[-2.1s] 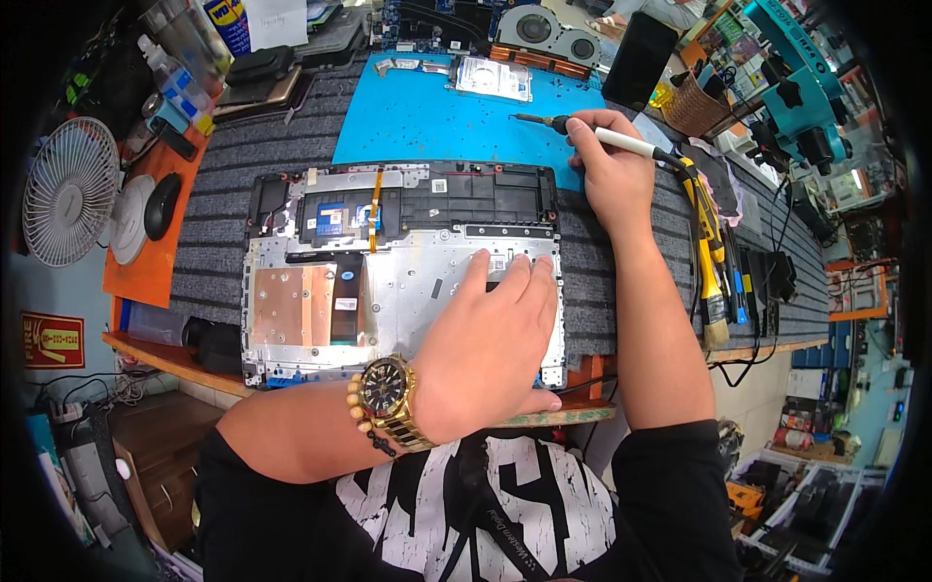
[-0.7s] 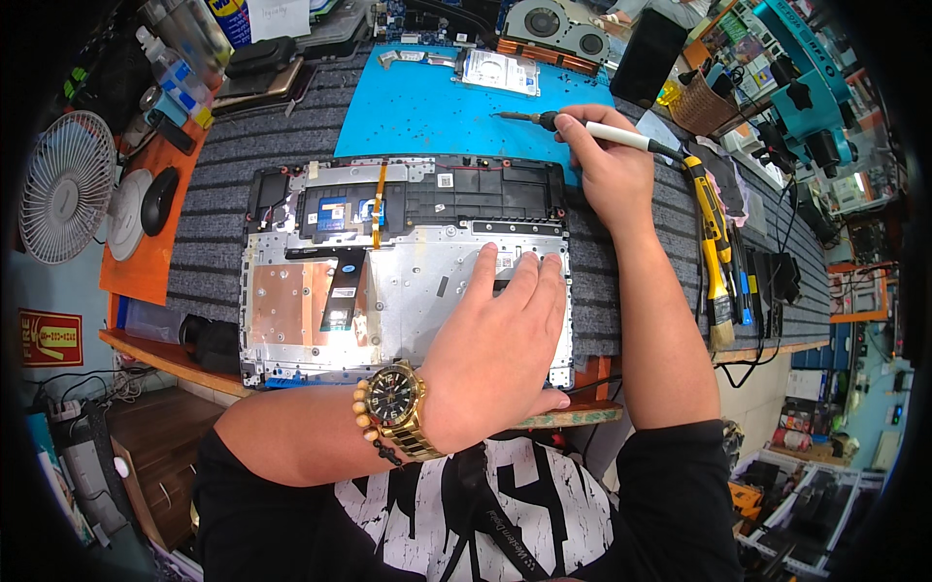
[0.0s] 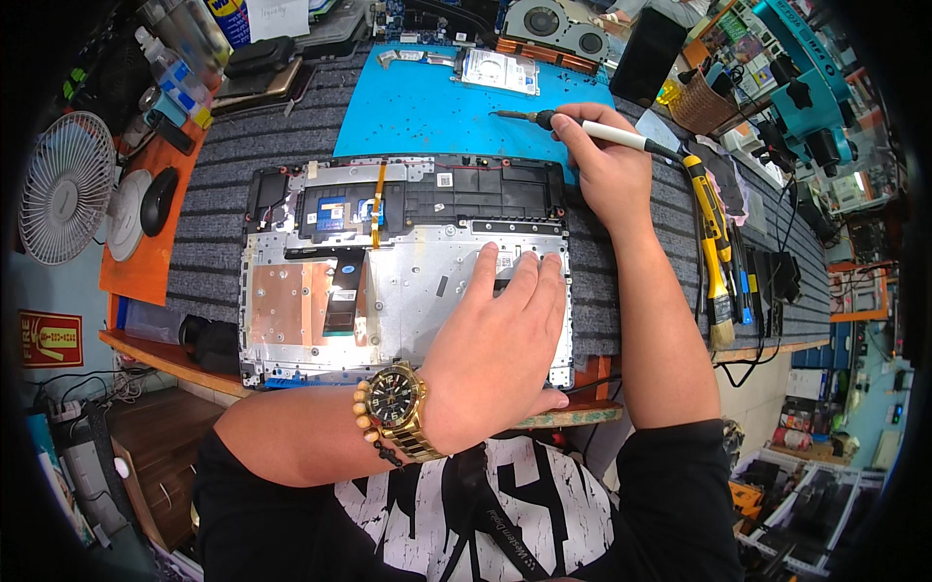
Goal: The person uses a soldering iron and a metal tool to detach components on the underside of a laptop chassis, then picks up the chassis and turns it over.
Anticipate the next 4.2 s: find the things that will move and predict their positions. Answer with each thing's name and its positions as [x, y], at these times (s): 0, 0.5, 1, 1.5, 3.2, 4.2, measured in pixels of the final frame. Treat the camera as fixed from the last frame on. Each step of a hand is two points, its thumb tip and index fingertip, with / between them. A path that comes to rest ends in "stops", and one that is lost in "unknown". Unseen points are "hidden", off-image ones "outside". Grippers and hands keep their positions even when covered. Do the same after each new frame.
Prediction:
white-handled soldering iron: [582, 127] [583, 124] [670, 226] [663, 271] stops
right hand: [551, 119]/[555, 116] [556, 116]/[558, 113] [667, 218]/[667, 213] [644, 265]/[650, 254] [645, 278]/[653, 268] [644, 276]/[652, 265]

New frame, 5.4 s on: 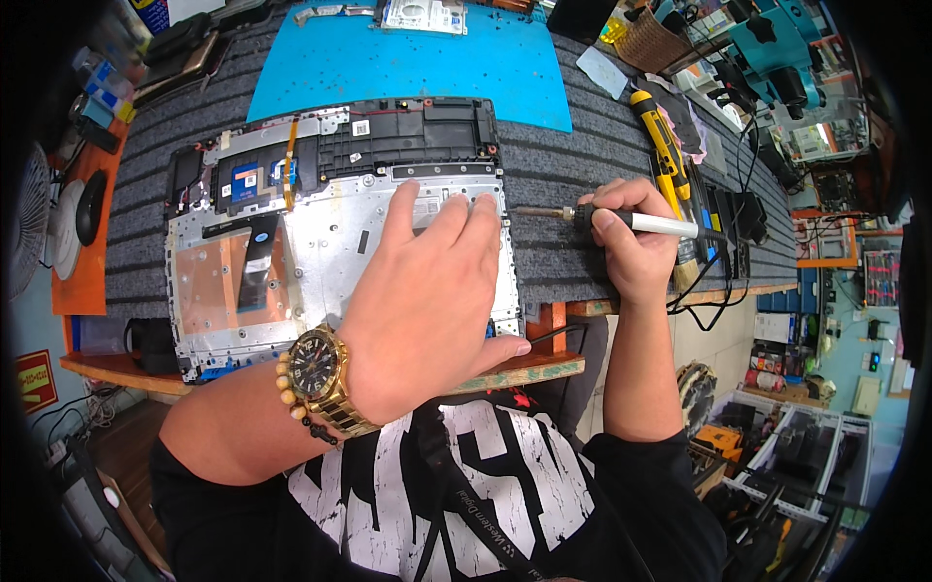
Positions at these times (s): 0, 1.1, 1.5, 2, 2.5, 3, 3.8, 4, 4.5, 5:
white-handled soldering iron: [612, 218] [613, 223] [615, 223] [614, 224] [611, 223] [635, 212] [616, 216] [680, 144] [591, 54] [530, 62]
right hand: [592, 216]/[600, 206] [593, 216]/[598, 208] [597, 217]/[602, 209] [596, 216]/[601, 209] [594, 215]/[599, 209] [619, 212]/[629, 187] [541, 310]/[578, 177] [700, 145]/[683, 91] [574, 49]/[573, 36] [506, 53]/[505, 50]

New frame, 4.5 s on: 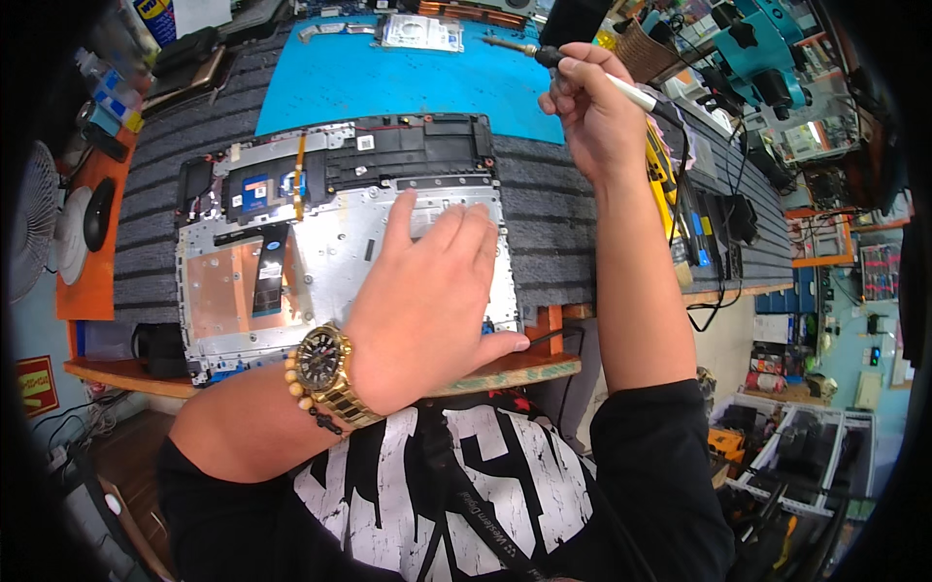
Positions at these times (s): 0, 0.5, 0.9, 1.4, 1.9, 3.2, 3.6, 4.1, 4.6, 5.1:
white-handled soldering iron: [580, 68] [522, 77] [513, 75] [510, 75] [529, 71] [601, 222] stops
right hand: [564, 64]/[563, 52] [500, 69]/[499, 66] [489, 68]/[489, 67] [488, 68]/[487, 67] [509, 61]/[506, 59] [584, 218]/[590, 207] stops

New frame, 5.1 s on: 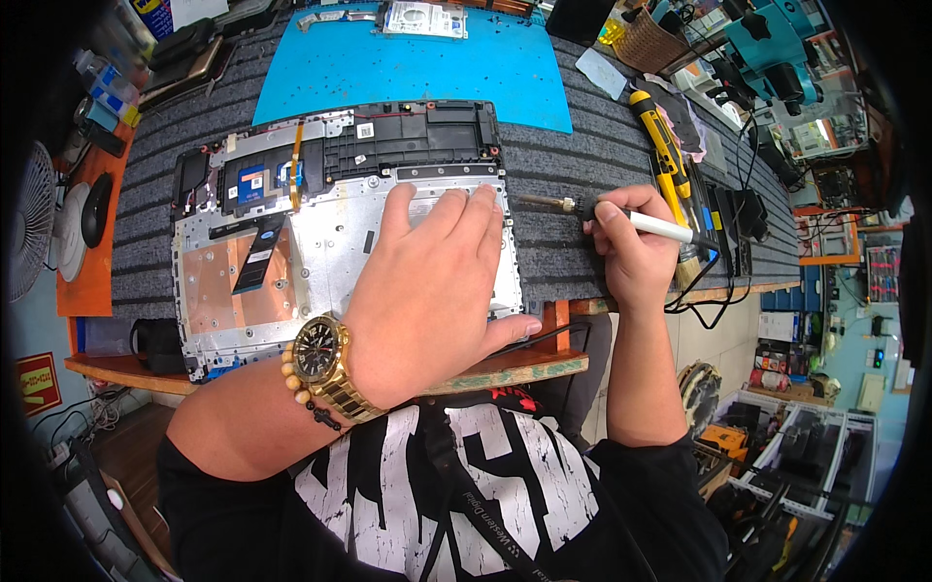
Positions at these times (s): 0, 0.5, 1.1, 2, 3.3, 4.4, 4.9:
white-handled soldering iron: [613, 214] [611, 214] [596, 103] [563, 97] [579, 103] [617, 199] [614, 205]
right hand: [597, 205]/[602, 202] [596, 205]/[601, 203] [580, 89]/[580, 90] [537, 87]/[539, 86] [559, 90]/[560, 92] [606, 189]/[609, 184] [599, 196]/[602, 189]

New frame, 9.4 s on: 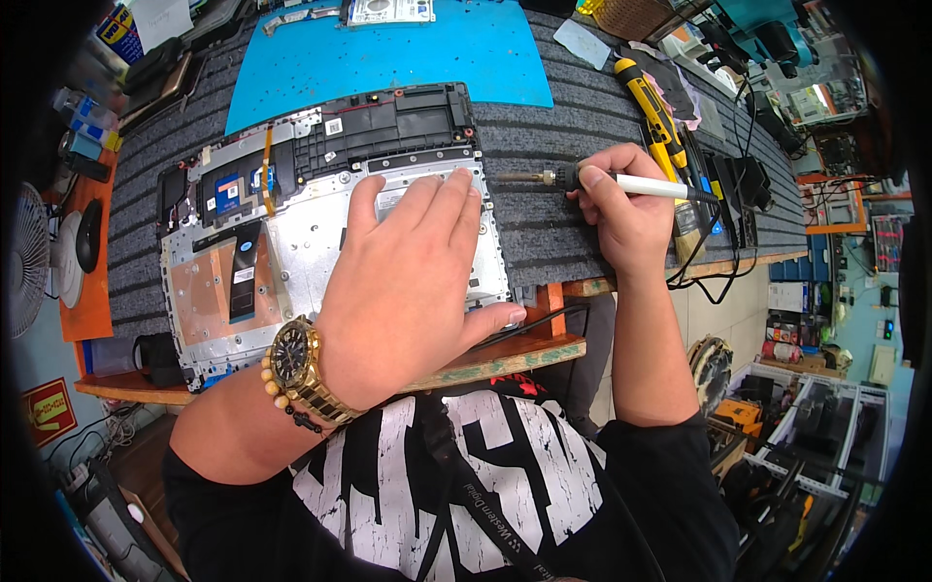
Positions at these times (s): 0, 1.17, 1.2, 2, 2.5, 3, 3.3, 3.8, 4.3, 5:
white-handled soldering iron: [597, 180] [602, 181] [606, 179] [540, 175] [656, 50] [552, 35] [537, 43] [513, 51] [511, 37] [535, 33]
right hand: [579, 169]/[584, 168] [583, 172]/[589, 164] [591, 170]/[595, 159] [498, 299]/[511, 183] [702, 56]/[660, 13] [526, 33]/[521, 16] [509, 35]/[508, 31] [487, 41]/[487, 43] [484, 31]/[486, 30] [516, 26]/[514, 26]

